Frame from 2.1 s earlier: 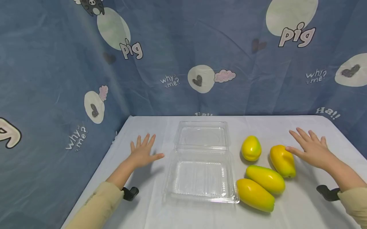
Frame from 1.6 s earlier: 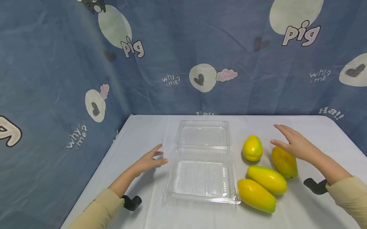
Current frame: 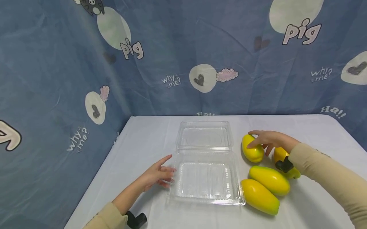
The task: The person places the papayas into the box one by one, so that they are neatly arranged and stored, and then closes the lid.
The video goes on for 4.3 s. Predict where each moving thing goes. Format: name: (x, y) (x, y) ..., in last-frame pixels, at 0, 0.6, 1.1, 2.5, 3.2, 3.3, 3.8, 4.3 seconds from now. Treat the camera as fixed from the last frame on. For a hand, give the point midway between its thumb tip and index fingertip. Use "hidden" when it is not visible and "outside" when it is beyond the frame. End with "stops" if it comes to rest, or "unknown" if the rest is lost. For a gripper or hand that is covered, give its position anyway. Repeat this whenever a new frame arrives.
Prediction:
yellow-green papaya: (252, 148) (252, 145) (245, 140) (200, 148) (190, 160) (190, 160) stops
right hand: (242, 140) (241, 137) (235, 133) (192, 144) (182, 156) (182, 157) stops

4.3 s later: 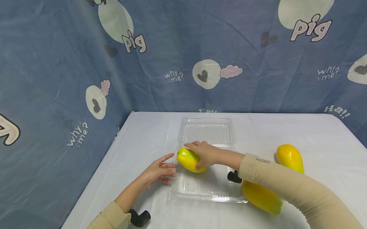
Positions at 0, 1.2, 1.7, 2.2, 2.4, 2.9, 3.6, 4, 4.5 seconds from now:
yellow-green papaya: (290, 158) (290, 158) (290, 158) (290, 158) (290, 158) (294, 159) (289, 153) (287, 151) (286, 151)
right hand: (184, 157) (236, 138) (260, 142) (276, 149) (280, 151) (288, 155) (282, 152) (280, 150) (279, 150)

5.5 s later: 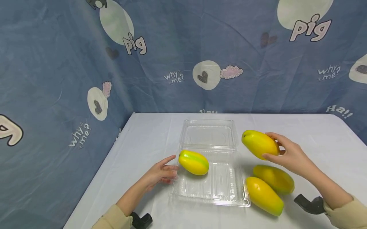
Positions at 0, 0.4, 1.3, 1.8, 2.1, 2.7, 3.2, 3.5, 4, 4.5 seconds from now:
yellow-green papaya: (260, 145) (240, 146) (216, 155) (218, 160) (219, 161) (221, 162) (227, 159) stops
right hand: (257, 144) (237, 144) (213, 152) (210, 157) (209, 158) (213, 156) (235, 154) (250, 158) (264, 169) (267, 173)

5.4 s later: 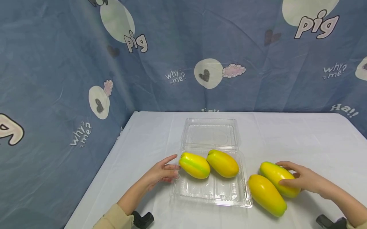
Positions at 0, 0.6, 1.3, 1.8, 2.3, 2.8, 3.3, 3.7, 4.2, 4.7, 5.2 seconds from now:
yellow-green papaya: (280, 179) (281, 172) (245, 168) (218, 173) (202, 179) (197, 183) stops
right hand: (272, 172) (274, 166) (239, 170) (213, 176) (197, 182) (190, 185) (190, 184) (191, 184) (206, 175) (240, 168) (253, 177)

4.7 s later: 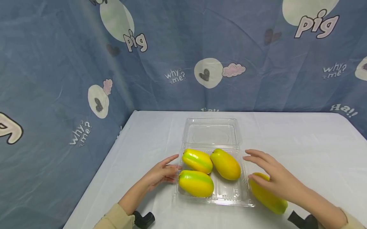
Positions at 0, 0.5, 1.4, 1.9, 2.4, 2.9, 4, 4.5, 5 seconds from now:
yellow-green papaya: (267, 195) (267, 195) (265, 183) (266, 179) (267, 177) (269, 175) (245, 170) (230, 179) (226, 183)
right hand: (240, 168) (252, 176) (264, 182) (260, 177) (261, 178) (261, 174) (239, 168) (223, 176) (218, 181)

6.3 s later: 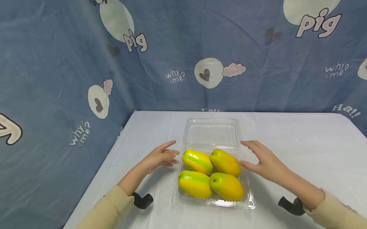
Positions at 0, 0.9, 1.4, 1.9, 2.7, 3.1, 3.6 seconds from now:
clear plastic box's hinged lid: (212, 134) (212, 133) (212, 131) (213, 125) (213, 124) (213, 135) (213, 155)
left hand: (171, 147) (179, 134) (179, 133) (178, 129) (171, 130) (168, 139) (167, 153)
right hand: (234, 152) (235, 134) (234, 134) (237, 128) (243, 128) (246, 143) (248, 161)

